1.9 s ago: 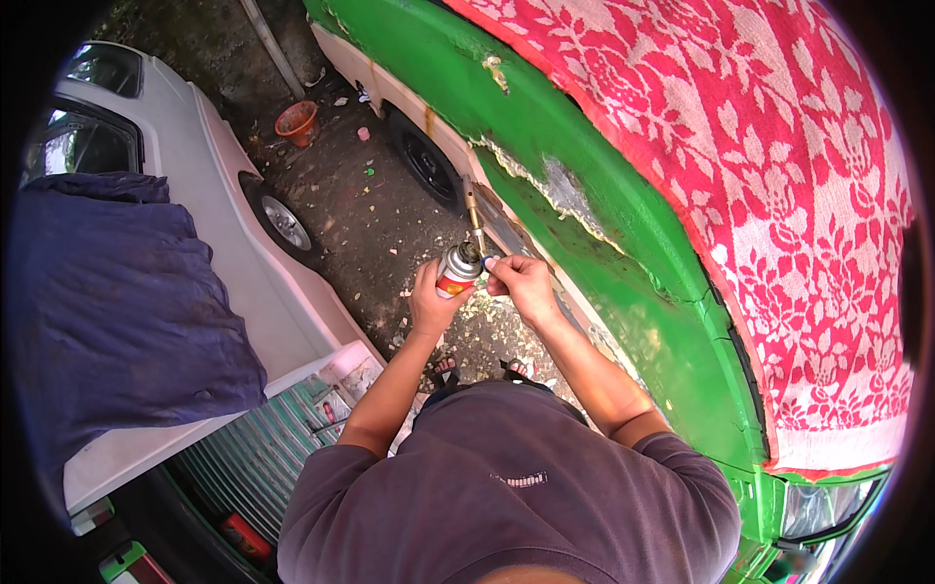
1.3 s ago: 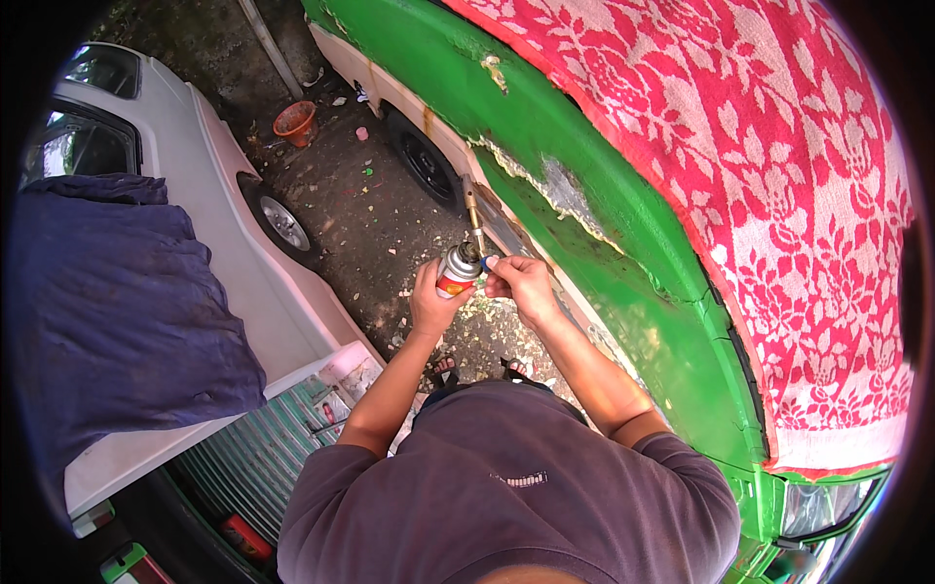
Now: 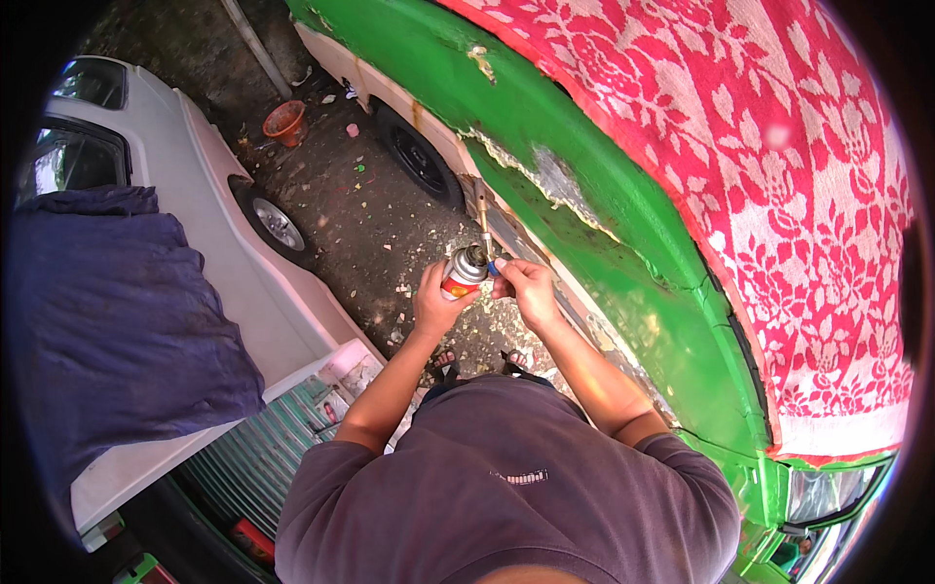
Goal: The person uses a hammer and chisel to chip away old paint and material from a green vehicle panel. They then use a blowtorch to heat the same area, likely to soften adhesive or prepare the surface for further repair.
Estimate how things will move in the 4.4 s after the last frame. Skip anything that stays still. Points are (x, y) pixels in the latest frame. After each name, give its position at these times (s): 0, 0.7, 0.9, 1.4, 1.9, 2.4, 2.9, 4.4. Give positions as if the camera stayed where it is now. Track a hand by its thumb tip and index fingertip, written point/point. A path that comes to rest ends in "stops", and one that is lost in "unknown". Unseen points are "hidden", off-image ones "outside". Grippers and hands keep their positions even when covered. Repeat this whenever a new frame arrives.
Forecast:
blowtorch with gas canister: (467, 267) (463, 267) (463, 266) (475, 259) (497, 270) (532, 301) (555, 310) (575, 322)
left hand: (477, 293)/(448, 261) (473, 292)/(444, 260) (472, 291)/(445, 260) (483, 287)/(453, 253) (484, 287)/(471, 262) (469, 274)/(475, 259) (440, 242)/(444, 236) (499, 232)/(507, 223)
right hand: (500, 260)/(496, 278) (497, 259)/(490, 273) (497, 259)/(490, 272) (509, 270)/(499, 255) (492, 284)/(500, 277) (523, 307)/(538, 301) (545, 314)/(560, 308) (562, 327)/(588, 317)

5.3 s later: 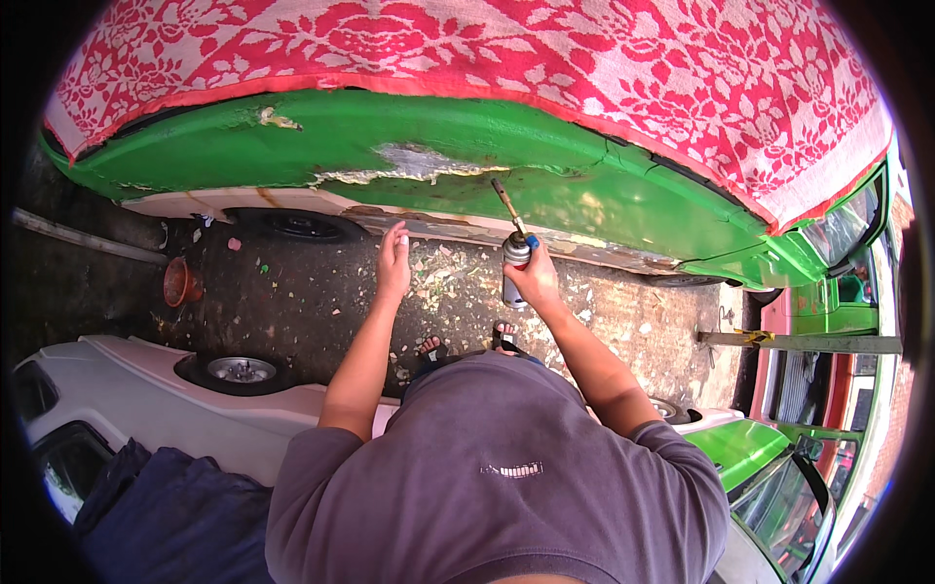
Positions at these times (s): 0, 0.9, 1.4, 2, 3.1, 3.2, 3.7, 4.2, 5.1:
blowtorch with gas canister: (517, 254) (527, 257) (511, 255) (500, 252) (522, 254) (526, 254) (548, 241) (552, 235) (546, 233)
left hand: (403, 237)/(402, 224) (408, 236)/(409, 223) (380, 240)/(381, 228) (368, 249)/(369, 238) (378, 239)/(380, 228) (380, 238)/(382, 226) (372, 225)/(374, 211) (372, 230)/(375, 216) (361, 226)/(362, 213)
right hand: (508, 264)/(527, 240) (516, 267)/(542, 240) (501, 267)/(525, 238) (492, 263)/(513, 237) (510, 266)/(539, 234) (514, 267)/(542, 234) (537, 254)/(558, 220) (541, 247)/(561, 215) (533, 244)/(554, 214)

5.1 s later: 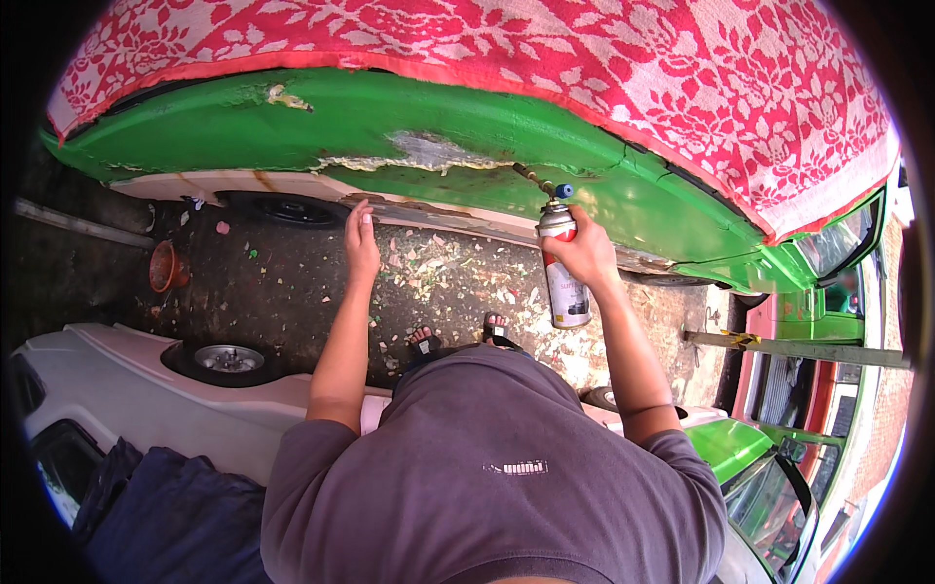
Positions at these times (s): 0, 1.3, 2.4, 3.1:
blowtorch with gas canister: (558, 232) (524, 232) (509, 235) (495, 238)
left hand: (364, 215)/(365, 201) (351, 218)/(352, 205) (346, 221)/(348, 210) (334, 222)/(337, 211)
right hand: (546, 243)/(567, 214) (512, 243)/(530, 216) (499, 251)/(516, 217) (484, 252)/(503, 215)

